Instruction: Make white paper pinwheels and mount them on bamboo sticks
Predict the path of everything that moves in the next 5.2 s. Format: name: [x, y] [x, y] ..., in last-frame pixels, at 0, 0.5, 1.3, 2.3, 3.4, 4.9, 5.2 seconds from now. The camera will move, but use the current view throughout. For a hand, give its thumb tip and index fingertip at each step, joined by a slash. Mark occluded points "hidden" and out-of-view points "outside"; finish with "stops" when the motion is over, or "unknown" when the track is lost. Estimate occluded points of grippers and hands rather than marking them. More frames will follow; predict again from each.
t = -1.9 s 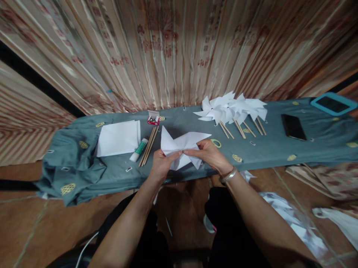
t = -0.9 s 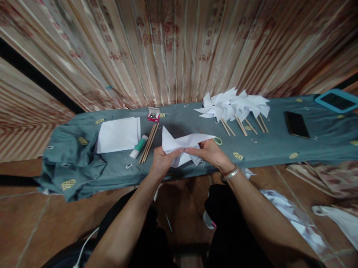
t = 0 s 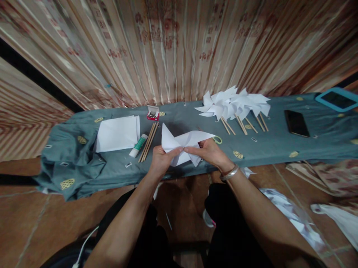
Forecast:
white paper pinwheel with thumbtack: [183, 144] [183, 144] [183, 143] [183, 148] [198, 153] [209, 166] [205, 169]
bamboo stick: [150, 142] [150, 142] [150, 142] [150, 142] [153, 131] [185, 154] [184, 159]
left hand: [185, 149]/[180, 147] [185, 149]/[180, 147] [185, 149]/[179, 148] [186, 153]/[182, 151] [155, 142]/[158, 134] [186, 156]/[186, 154] [182, 168]/[184, 160]
right hand: [183, 149]/[183, 145] [183, 149]/[182, 144] [182, 149]/[182, 144] [183, 153]/[182, 148] [202, 154]/[199, 150] [217, 162]/[206, 161] [214, 165]/[203, 162]

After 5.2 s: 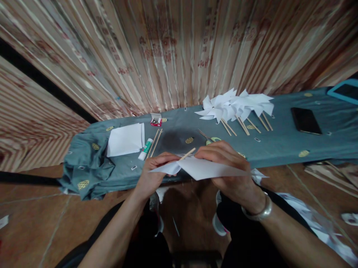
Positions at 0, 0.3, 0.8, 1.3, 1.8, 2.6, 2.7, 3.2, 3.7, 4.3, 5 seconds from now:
white paper pinwheel with thumbtack: [196, 167] [196, 168] [196, 167] [189, 160] [189, 152] [188, 148] [189, 148] [189, 152] [188, 153] [188, 152] [194, 146]
bamboo stick: [181, 159] [187, 159] [188, 158] hidden hidden [177, 161] [178, 161] [181, 168] [181, 169] [180, 165] [180, 162]
left hand: [178, 168]/[180, 161] [181, 168]/[184, 165] [182, 168]/[184, 166] [179, 165]/[176, 175] [176, 161]/[175, 176] [182, 162]/[181, 165] [184, 162]/[182, 166] [189, 168]/[185, 172] [184, 168]/[184, 175] [181, 169]/[183, 167] [178, 169]/[179, 165]
right hand: [204, 162]/[193, 161] [202, 163]/[194, 161] [203, 163]/[196, 161] [199, 161]/[196, 157] [191, 154]/[189, 148] [190, 150]/[194, 150] [191, 152]/[194, 150] [192, 155]/[195, 153] [190, 156]/[193, 154] [190, 155]/[193, 153] [195, 149]/[197, 147]

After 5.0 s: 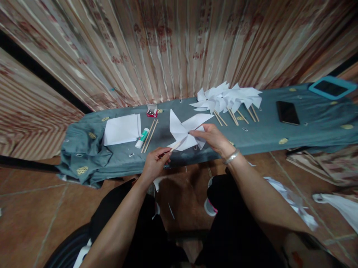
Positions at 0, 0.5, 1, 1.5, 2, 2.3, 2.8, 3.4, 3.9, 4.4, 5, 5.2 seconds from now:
white paper pinwheel with thumbtack: [187, 131] [187, 130] [179, 122] [172, 113] [172, 113] [172, 113] [174, 113] [174, 117] [175, 123] [167, 129] [159, 130] [159, 130]
bamboo stick: [175, 147] [174, 149] [170, 144] [168, 139] [168, 140] [168, 139] [170, 139] [169, 145] [170, 148] [159, 139] [145, 134] [145, 135]
left hand: [172, 154]/[174, 150] [173, 153]/[174, 152] [171, 148]/[169, 146] [170, 143]/[169, 140] [170, 144]/[170, 141] [171, 144]/[172, 141] [173, 145]/[171, 141] [175, 145]/[171, 143] [174, 145]/[172, 140] [165, 142]/[163, 138] stops
right hand: [188, 133]/[189, 133] [189, 131]/[189, 131] [196, 122]/[192, 123] [178, 131]/[179, 131] [178, 129]/[180, 134] [178, 128]/[181, 133] [181, 128]/[184, 133] [175, 132]/[179, 140] [175, 134]/[179, 138] [178, 134]/[179, 135] [171, 141]/[173, 139] [170, 145]/[171, 142]

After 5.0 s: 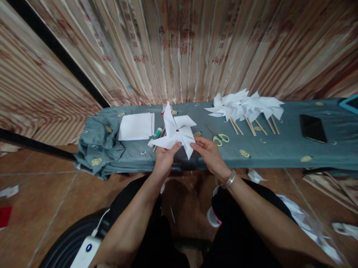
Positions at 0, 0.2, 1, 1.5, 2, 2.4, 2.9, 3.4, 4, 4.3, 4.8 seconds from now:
white paper pinwheel with thumbtack: [177, 131] [177, 131] [195, 150] [194, 152] [195, 151] [204, 149] [205, 152] [206, 154] [210, 152] [213, 152] [208, 158]
bamboo stick: [163, 134] [162, 134] [201, 129] [192, 140] [190, 139] [175, 137] [178, 138] [178, 140] [170, 136] [161, 142] [179, 148]
left hand: [184, 142]/[179, 140] [181, 142]/[176, 141] [191, 157]/[189, 148] [190, 159]/[190, 149] [192, 158]/[188, 147] [179, 142]/[178, 141] [182, 143]/[182, 139] [183, 143]/[184, 141] [175, 140]/[174, 136] [172, 141]/[170, 136] [183, 146]/[179, 136]
right hand: [188, 144]/[190, 141] [186, 147]/[187, 144] [201, 151]/[200, 149] [199, 154]/[198, 150] [198, 153]/[197, 150] [207, 151]/[207, 149] [208, 153]/[207, 152] [209, 155]/[208, 154] [213, 154]/[211, 152] [217, 155]/[214, 153] [209, 158]/[207, 160]

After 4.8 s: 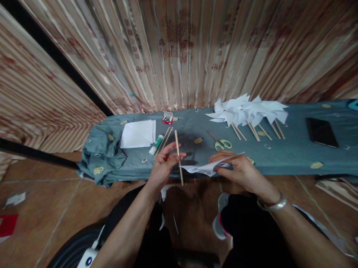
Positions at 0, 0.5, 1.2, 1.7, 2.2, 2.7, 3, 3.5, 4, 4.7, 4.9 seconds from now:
white paper pinwheel with thumbtack: [210, 167] [207, 166] [209, 164] [208, 165] [207, 165] [211, 167] [208, 167] [197, 166] [191, 171] [192, 169] [190, 171]
bamboo stick: [179, 157] [186, 156] [197, 159] [198, 160] [197, 161] [196, 163] [195, 165] [191, 184] [183, 189] [186, 174] [185, 174]
left hand: [183, 155]/[180, 144] [191, 159]/[191, 154] [195, 167]/[198, 161] [194, 169]/[198, 163] [194, 167]/[197, 164] [194, 165]/[199, 163] [194, 168]/[199, 167] [195, 174]/[192, 182] [189, 178]/[187, 175] [187, 176]/[187, 174] [186, 174]/[186, 174]
right hand: [211, 167]/[209, 170] [213, 164]/[207, 163] [214, 160]/[208, 161] [214, 161]/[208, 162] [212, 162]/[207, 161] [213, 164]/[208, 161] [212, 165]/[206, 163] [200, 163]/[198, 164] [194, 169]/[192, 169] stops

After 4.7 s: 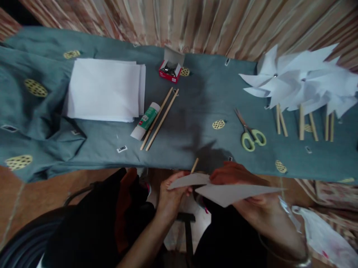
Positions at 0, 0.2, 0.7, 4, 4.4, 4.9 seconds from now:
white paper pinwheel with thumbtack: [214, 191] [206, 190] [203, 181] [194, 163] stops
bamboo stick: [190, 176] [189, 176] [190, 176] hidden [181, 205] [185, 214]
left hand: [193, 182]/[191, 174] [191, 179]/[189, 174] [190, 179]/[189, 176] [189, 175]/[185, 179] [191, 183]/[190, 177] [194, 185]/[191, 177]
right hand: [217, 187]/[211, 186] [218, 186]/[211, 187] [209, 175]/[201, 174] [196, 164]/[192, 162] [194, 163]/[192, 163] [196, 163]/[195, 164]

